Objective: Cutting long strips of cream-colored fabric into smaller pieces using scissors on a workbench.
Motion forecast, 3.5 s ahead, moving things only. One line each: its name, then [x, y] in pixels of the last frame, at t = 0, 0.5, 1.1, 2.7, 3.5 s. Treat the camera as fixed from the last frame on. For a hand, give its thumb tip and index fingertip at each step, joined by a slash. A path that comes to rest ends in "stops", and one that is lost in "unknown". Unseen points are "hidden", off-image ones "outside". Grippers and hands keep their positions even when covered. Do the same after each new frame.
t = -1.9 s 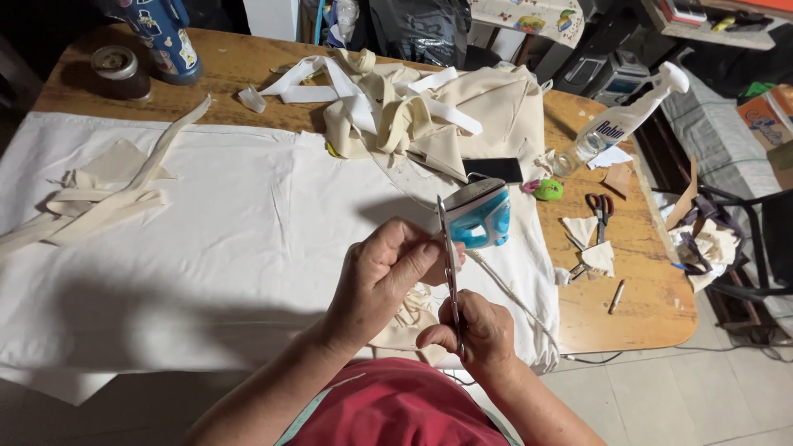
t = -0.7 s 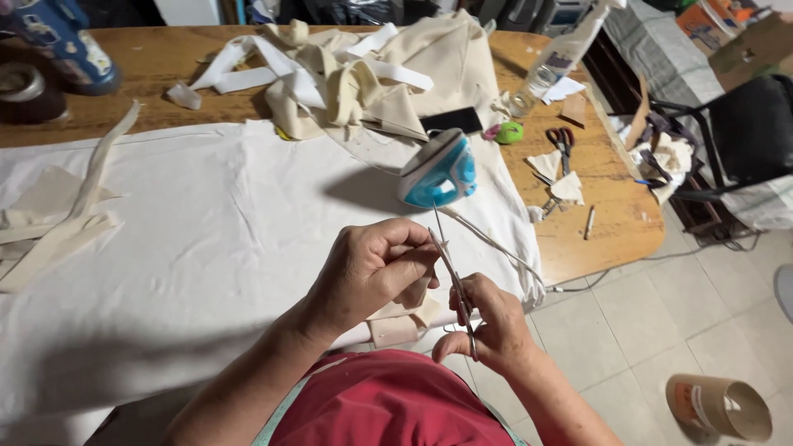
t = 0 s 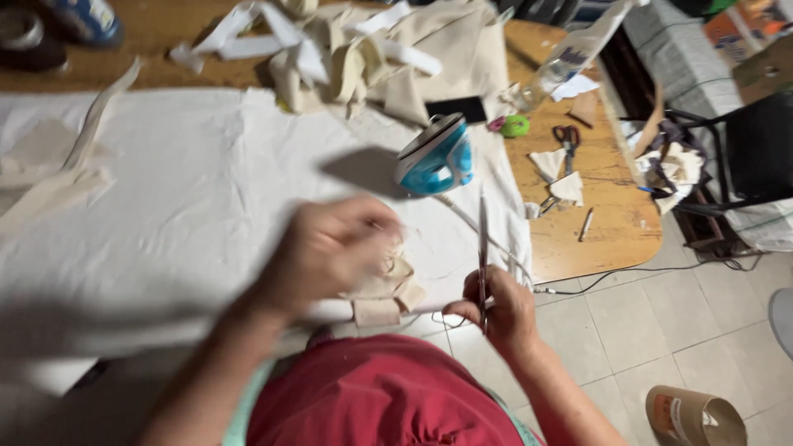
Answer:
silver metal scissors: [483, 266] [551, 254] [530, 236] stops
long cream fabric strip: [387, 287] [273, 268] [213, 258] [197, 219] [158, 220]
right hand: [450, 310]/[474, 295] [525, 263]/[548, 281] [382, 277]/[415, 234] [492, 268]/[495, 236] [400, 240]/[405, 237]

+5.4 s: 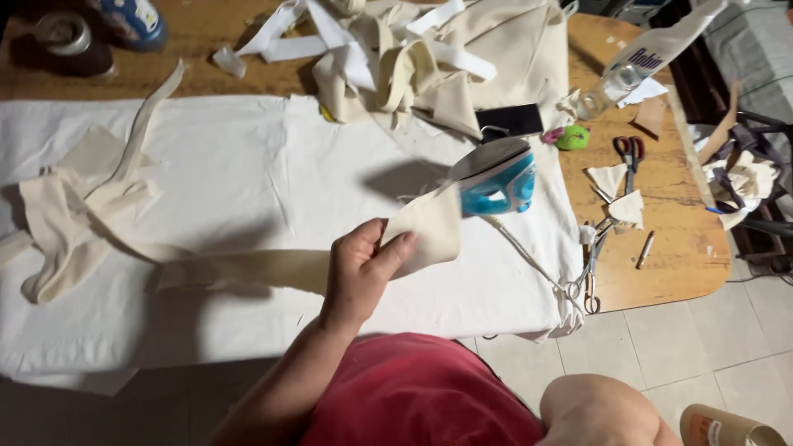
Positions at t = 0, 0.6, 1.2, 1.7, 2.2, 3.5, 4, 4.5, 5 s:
long cream fabric strip: [242, 270] [245, 272] [345, 255] [341, 251] [308, 247] [306, 247] [308, 250] stops
left hand: [407, 238]/[408, 236] [427, 255]/[420, 249] [491, 294]/[492, 252] [505, 279]/[507, 262] [499, 252]/[491, 241] [503, 228]/[503, 231] [494, 233]/[505, 238] [491, 228]/[494, 233] [498, 227]/[483, 206]
right hand: outside [448, 245]/[458, 239] [512, 268]/[511, 257] [526, 277]/[542, 269] [518, 242]/[519, 231] [494, 243]/[510, 238] [510, 247]/[519, 237] [571, 238]/[549, 229] [506, 250]/[512, 243]

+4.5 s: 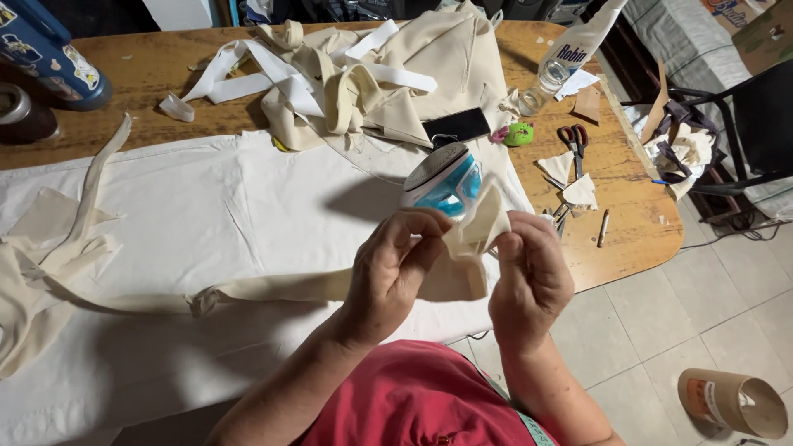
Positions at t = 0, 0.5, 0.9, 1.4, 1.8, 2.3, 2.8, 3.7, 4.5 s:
long cream fabric strip: [266, 289] [267, 289] [266, 291] [271, 291] [275, 288] [352, 301] [272, 287] [278, 287] [279, 286]
left hand: [437, 236]/[440, 240] [441, 235]/[427, 217] [450, 250]/[431, 245] [459, 253]/[448, 243] [447, 241]/[442, 259] [319, 329]/[317, 318] [184, 285]/[166, 288] [403, 267]/[401, 275] [406, 274]/[401, 269]
right hand: [512, 234]/[493, 229] [460, 254]/[465, 246] [482, 248]/[483, 240] [483, 249]/[493, 243] [479, 252]/[496, 235] [504, 237]/[512, 237] [433, 270]/[441, 269] [453, 279]/[467, 279] [434, 264]/[435, 262]

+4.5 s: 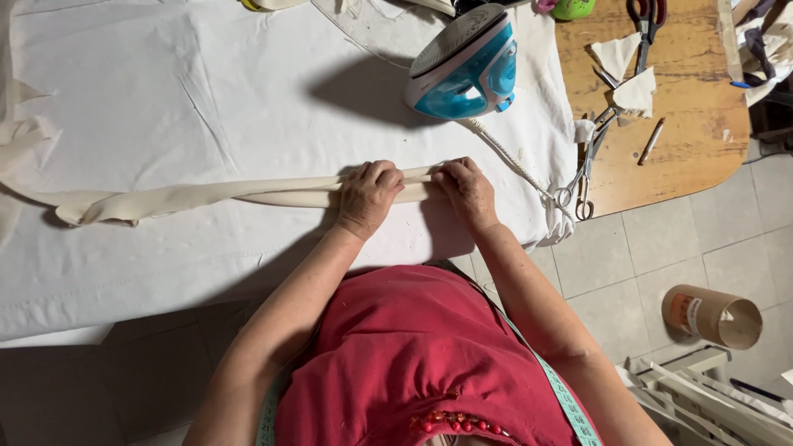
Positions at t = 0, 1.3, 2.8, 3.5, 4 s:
left hand: [403, 184]/[397, 179] [409, 193]/[407, 195] [407, 235]/[417, 198] [425, 232]/[422, 186] [430, 239]/[421, 185]
right hand: [436, 175]/[438, 172] [427, 179]/[430, 175] [406, 238]/[418, 191] [426, 214]/[438, 175] [460, 162]/[465, 149]

